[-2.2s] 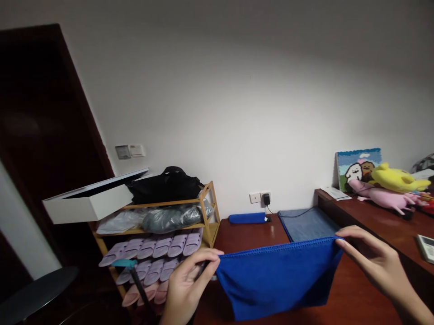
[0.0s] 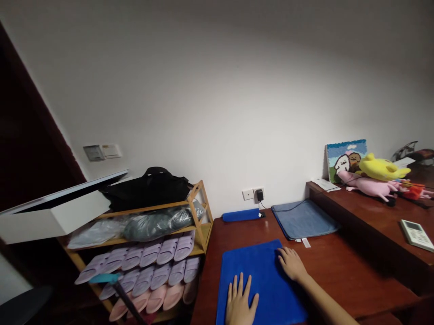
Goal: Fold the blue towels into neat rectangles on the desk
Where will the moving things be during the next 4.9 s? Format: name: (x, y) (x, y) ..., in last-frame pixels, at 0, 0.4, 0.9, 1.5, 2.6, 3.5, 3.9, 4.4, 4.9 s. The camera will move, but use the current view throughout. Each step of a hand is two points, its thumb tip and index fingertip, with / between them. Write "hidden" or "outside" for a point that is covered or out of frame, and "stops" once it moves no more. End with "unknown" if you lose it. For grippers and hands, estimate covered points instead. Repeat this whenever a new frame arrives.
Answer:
left hand: (255, 294)/(250, 274) (257, 298)/(252, 277) (278, 256)/(277, 247) (238, 260)/(234, 250) (240, 259)/(235, 250) (261, 255)/(258, 244) (261, 275)/(254, 262) (239, 278)/(231, 266) (238, 278)/(230, 266)
right hand: (279, 256)/(276, 249) (278, 256)/(280, 246) (280, 258)/(279, 246) (278, 255)/(279, 243) (278, 254)/(279, 243) (282, 261)/(283, 249) (282, 262)/(282, 250) (285, 266)/(285, 254) (284, 274)/(285, 259)

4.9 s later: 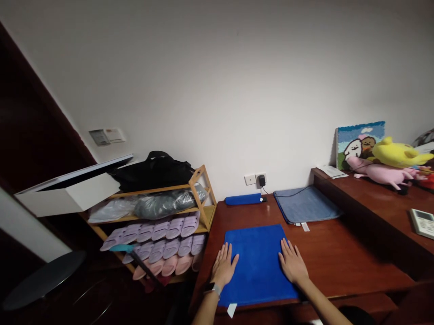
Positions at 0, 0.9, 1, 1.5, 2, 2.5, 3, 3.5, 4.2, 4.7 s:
left hand: (237, 255)/(230, 245) (238, 264)/(229, 252) (239, 264)/(230, 252) (239, 260)/(231, 249) (273, 272)/(266, 256) (231, 275)/(223, 261) (250, 259)/(244, 248) (249, 258)/(242, 247) (238, 261)/(231, 248) (272, 249)/(268, 237)
right hand: (280, 254)/(282, 241) (281, 254)/(282, 241) (282, 256)/(283, 243) (285, 272)/(286, 256) (286, 272)/(287, 256) (285, 266)/(286, 253) (283, 259)/(284, 246) (283, 259)/(284, 246) (277, 244)/(279, 233) (278, 244)/(280, 233)

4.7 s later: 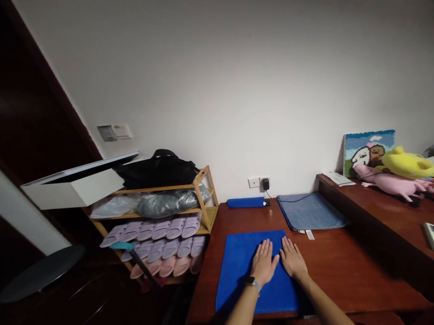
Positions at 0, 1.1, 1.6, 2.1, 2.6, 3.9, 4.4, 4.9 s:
left hand: (276, 256)/(272, 243) (232, 255)/(227, 244) (269, 245)/(267, 233) (243, 242)/(238, 234) (223, 259)/(221, 247) (273, 252)/(271, 240) (231, 254)/(228, 243) (231, 254)/(226, 244)
right hand: (281, 251)/(283, 240) (279, 240)/(280, 231) (279, 241)/(280, 231) (280, 241)/(281, 232) (280, 242)/(281, 232) (282, 248)/(283, 237) (282, 248)/(284, 238) (279, 240)/(281, 231)

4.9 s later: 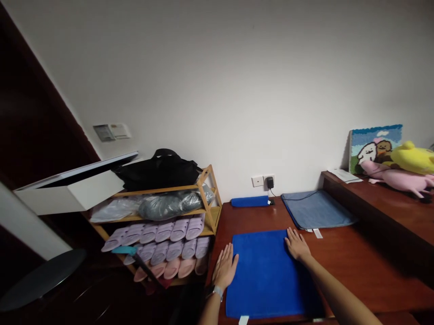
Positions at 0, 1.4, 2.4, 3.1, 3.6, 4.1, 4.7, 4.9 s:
left hand: (238, 255)/(232, 244) (240, 244)/(236, 235) (285, 242)/(280, 231) (231, 254)/(226, 245) (236, 265)/(231, 253) (236, 260)/(230, 249) (259, 262)/(250, 249) (244, 266)/(235, 253)
right hand: (287, 239)/(288, 229) (287, 239)/(288, 230) (287, 240)/(286, 230) (287, 240)/(288, 230) (288, 240)/(289, 231) (292, 256)/(293, 243) stops

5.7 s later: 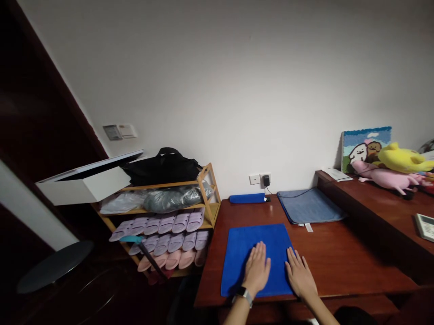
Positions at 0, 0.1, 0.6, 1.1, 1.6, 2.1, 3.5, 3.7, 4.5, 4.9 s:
royal blue towel: (259, 258) (259, 258) (259, 258) (259, 258) (259, 258) (259, 258) (248, 255) (246, 257) (243, 258) (245, 261)
left hand: (267, 260)/(264, 244) (279, 266)/(277, 249) (235, 272)/(230, 257) (233, 270)/(230, 256) (226, 274)/(224, 260) (286, 277)/(283, 259) (257, 273)/(258, 259) (264, 281)/(263, 263) (246, 268)/(245, 258) (226, 275)/(222, 261)
right hand: (286, 264)/(287, 251) (287, 265)/(287, 251) (286, 264)/(286, 250) (289, 277)/(288, 262) (289, 277)/(288, 261) (289, 280)/(288, 264) (276, 278)/(269, 267) (283, 261)/(278, 251) (278, 246)/(270, 238) (274, 240)/(267, 230)

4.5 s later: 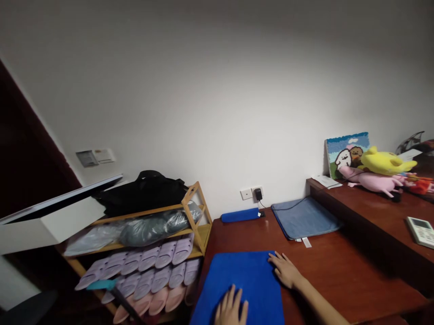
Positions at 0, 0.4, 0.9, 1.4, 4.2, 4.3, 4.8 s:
royal blue towel: (239, 292) (242, 294) (242, 294) (242, 294) outside (297, 324) (307, 211)
left hand: (243, 304)/(241, 290) (220, 316)/(216, 297) (263, 264)/(259, 253) (217, 280)/(212, 268) (201, 301)/(206, 291) (226, 278)/(229, 275) (274, 215)/(275, 214)
right hand: (278, 271)/(268, 262) (272, 263)/(264, 251) (265, 260)/(264, 248) (266, 258)/(265, 248) (335, 281)/(322, 274) (340, 261)/(330, 257) (352, 197)/(345, 195)

